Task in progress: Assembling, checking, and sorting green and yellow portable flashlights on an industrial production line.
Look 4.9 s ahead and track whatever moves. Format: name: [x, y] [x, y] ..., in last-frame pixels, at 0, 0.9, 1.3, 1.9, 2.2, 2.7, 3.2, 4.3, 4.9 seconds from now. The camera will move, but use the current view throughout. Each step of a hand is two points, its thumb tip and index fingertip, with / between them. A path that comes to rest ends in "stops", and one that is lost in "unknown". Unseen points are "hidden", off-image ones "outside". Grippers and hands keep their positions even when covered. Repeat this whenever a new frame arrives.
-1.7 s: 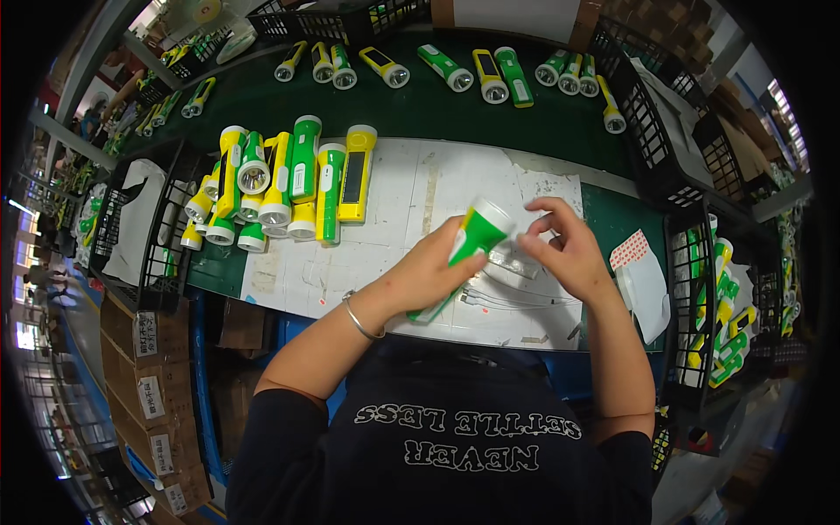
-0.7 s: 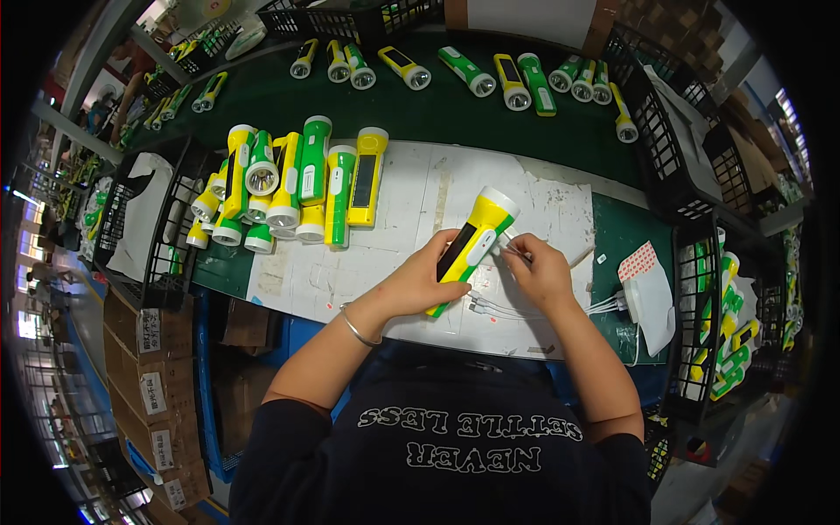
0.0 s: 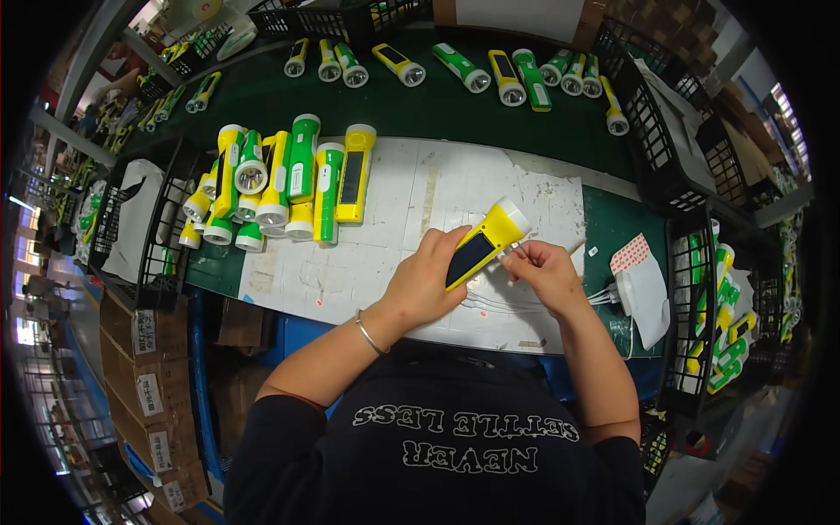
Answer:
green and yellow flashlight: [483, 245] [743, 276] [725, 280] hidden hidden hidden hidden hidden hidden
green and yellow flashlight: [354, 173] [388, 159] [458, 231] [472, 249] [493, 271] [487, 301] [494, 301] [455, 241] [479, 268]
white charging cable: [535, 269] [537, 300] stops
left hand: [460, 283]/[465, 231] [400, 192]/[378, 144] [454, 198]/[474, 214] [471, 215]/[488, 230] [488, 229]/[509, 239] [517, 245]/[518, 239] [503, 267]/[512, 273] [447, 202]/[470, 207] [490, 289]/[480, 264]
right hand: [504, 263]/[506, 269] [728, 297]/[737, 311] [721, 278]/[731, 277] [516, 291]/[525, 287] [475, 311]/[473, 303] [458, 340]/[459, 343] [469, 325]/[463, 326] [468, 335]/[495, 332] [509, 270]/[515, 236]

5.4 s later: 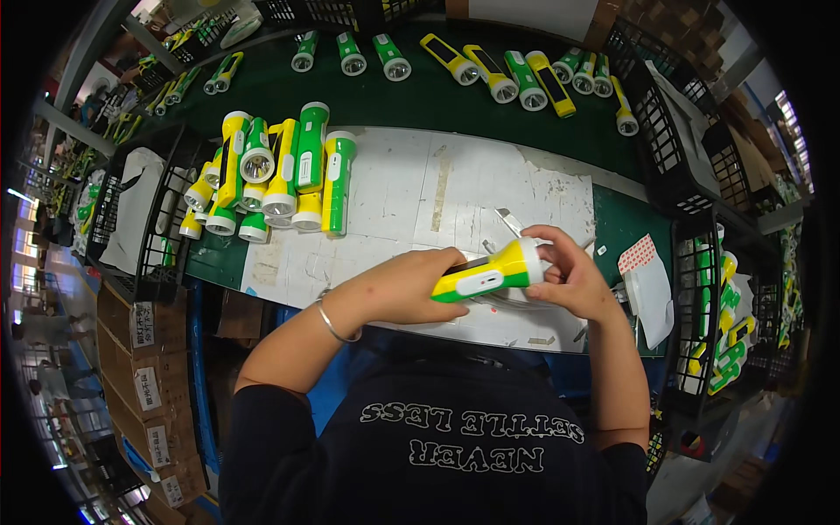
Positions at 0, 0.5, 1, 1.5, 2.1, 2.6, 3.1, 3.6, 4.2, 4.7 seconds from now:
green and yellow flashlight: [486, 274] [473, 241] [496, 240] [488, 224] [728, 273] [728, 263] stops
green and yellow flashlight: [551, 84] [551, 84] [551, 84] [551, 84] [551, 84] [563, 95] [522, 196] [486, 242] [492, 253] [492, 261]
white charging cable: [538, 303] [536, 264] [547, 262] [538, 287] stops
left hand: [453, 308]/[455, 271] [477, 275]/[465, 224] [497, 279]/[490, 228] [505, 241]/[488, 205] [495, 234]/[506, 218] [470, 217]/[477, 208] [495, 163]/[528, 168] [486, 204]/[505, 217] [500, 225]/[506, 224] [498, 227]/[508, 236]
right hand: [529, 292]/[529, 233] [512, 260]/[511, 256] [522, 261]/[521, 262] [513, 285]/[522, 266] [721, 281]/[731, 291] [568, 130]/[587, 120] [551, 256]/[518, 271] [540, 285]/[523, 283] [516, 292]/[522, 290] [485, 310]/[490, 311]

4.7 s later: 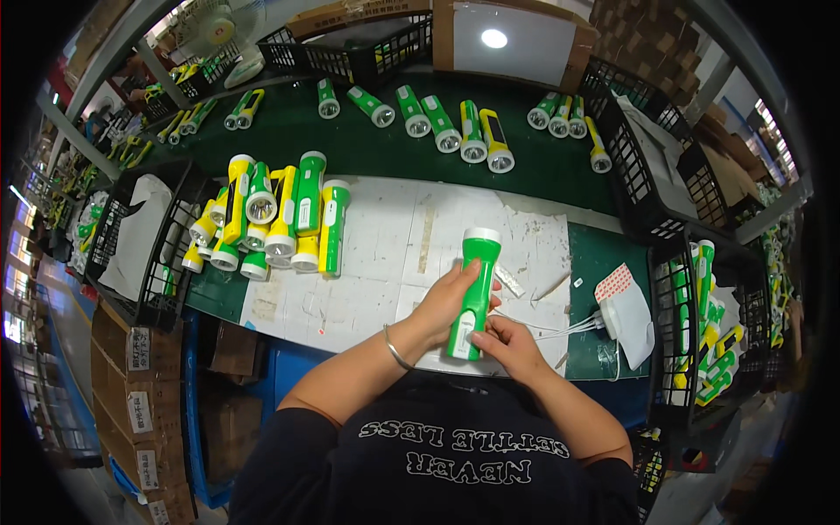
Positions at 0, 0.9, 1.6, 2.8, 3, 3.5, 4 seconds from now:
green and yellow flashlight: [472, 294] [481, 327] [481, 317] [463, 297] [474, 292] [465, 300] [450, 274]
white charging cable: [542, 328] [542, 328] [542, 328] [542, 328] [542, 328] [542, 328] [512, 295]
left hand: [478, 263]/[488, 272] [506, 269]/[508, 269] [487, 289]/[493, 290] [485, 290]/[475, 264] [484, 311]/[475, 275] [441, 338]/[443, 303] [460, 306]/[449, 272]
right hand: [468, 339]/[473, 341] [455, 365]/[456, 364] [472, 350]/[464, 357] [480, 313]/[507, 320] [505, 294]/[509, 270] [504, 308]/[498, 266] [486, 290]/[488, 285]

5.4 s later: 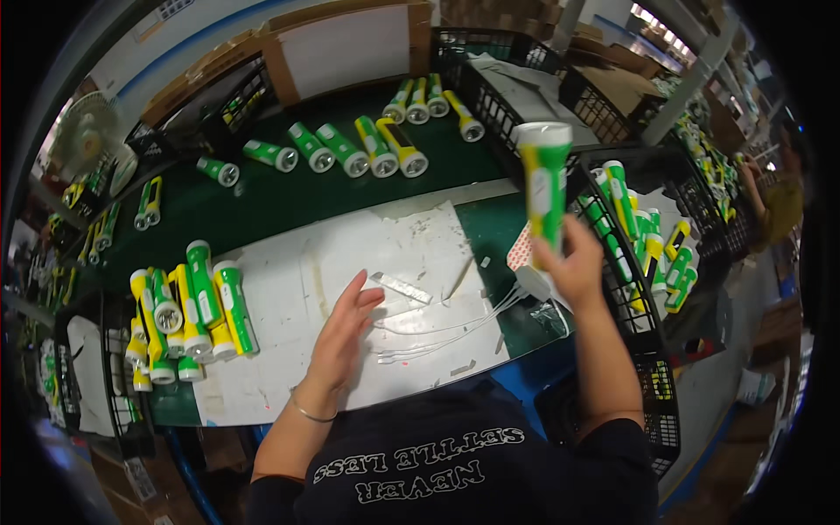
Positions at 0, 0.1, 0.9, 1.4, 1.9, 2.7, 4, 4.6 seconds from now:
green and yellow flashlight: [546, 190] [637, 186] hidden hidden [622, 199] stops
green and yellow flashlight: [400, 147] [400, 147] [431, 135] [391, 332] [373, 328] [350, 322] [364, 304] [383, 299]
white charging cable: [440, 329] [440, 329] [440, 329] [440, 329] [440, 329] [440, 329] [430, 323] [428, 298]
left hand: [355, 309]/[364, 279] [366, 311]/[381, 287] [367, 296]/[366, 276] [410, 295]/[418, 286] [367, 293]/[389, 298] [323, 289]/[369, 295] [381, 344]/[359, 309] [396, 336]/[369, 298]
right hand: [529, 242]/[543, 228] [624, 214]/[640, 218] [454, 144]/[459, 119] [404, 242]/[414, 236] [437, 322]/[441, 318] [400, 405]/[420, 393] [395, 326]/[396, 309] [414, 308]/[413, 307]

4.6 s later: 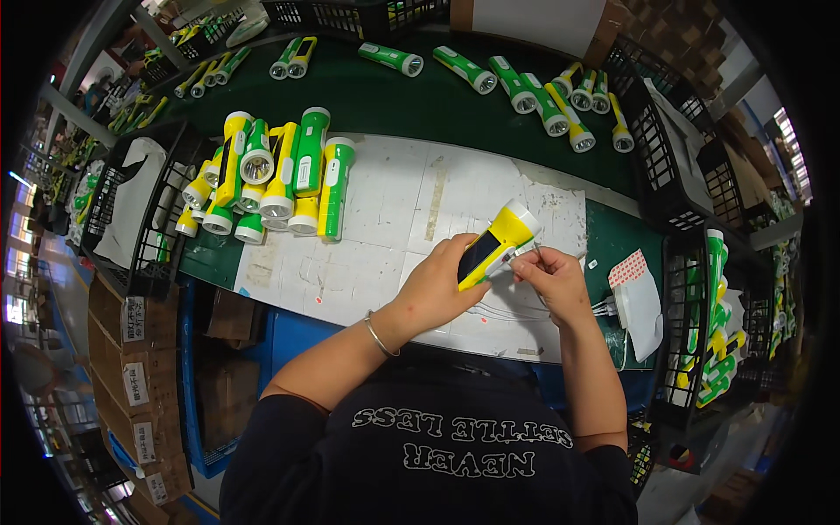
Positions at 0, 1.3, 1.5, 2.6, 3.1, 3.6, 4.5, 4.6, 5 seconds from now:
green and yellow flashlight: [495, 247] [571, 267] [742, 300] [721, 347] [721, 347] hidden hidden hidden hidden
green and yellow flashlight: [568, 117] [568, 117] [568, 117] [570, 127] [488, 228] [469, 265] [457, 249] [469, 261] [460, 278]
white charging cable: [538, 265] [607, 309] stops
left hand: [484, 288]/[474, 240] [547, 254]/[562, 239] [524, 355]/[568, 287] [477, 253]/[508, 217] [506, 223]/[509, 203] [477, 226]/[492, 246] [444, 208]/[471, 220] [457, 216]/[482, 227] [486, 266]/[484, 253]
right hand: [513, 269]/[511, 268] [536, 283]/[560, 247] [720, 291]/[725, 294] [571, 148]/[593, 146] [558, 202]/[534, 215] [522, 284]/[510, 290] [458, 366]/[481, 360] [460, 324]/[488, 322] [516, 258]/[535, 263]

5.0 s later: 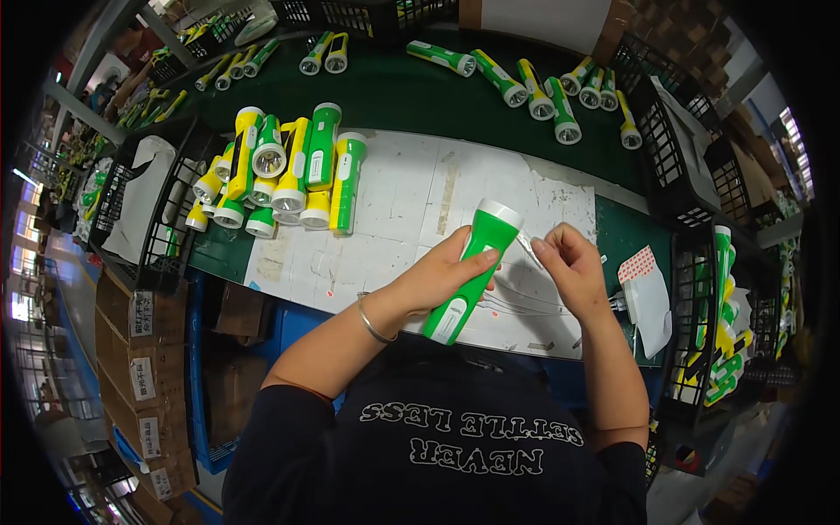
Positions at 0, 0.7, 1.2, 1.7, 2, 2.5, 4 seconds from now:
green and yellow flashlight: [472, 272] [476, 262] [457, 256] [503, 251] [511, 240] [497, 215] hidden
green and yellow flashlight: [560, 110] [560, 110] [560, 110] [560, 110] [560, 110] [560, 110] [591, 146]
white charging cable: [535, 298] [535, 298] [519, 277] [552, 265] [551, 263] [547, 294] [596, 296]
left hand: [498, 259]/[495, 247] [449, 301]/[452, 266] [450, 300]/[472, 256] [476, 300]/[493, 239] [477, 286]/[491, 220] [467, 258]/[465, 194] unknown
right hand: [528, 252]/[546, 257] [521, 299]/[523, 236] [492, 272]/[499, 262] [522, 268]/[523, 270] [521, 261]/[523, 266] [512, 296]/[514, 289] [604, 160]/[613, 143]

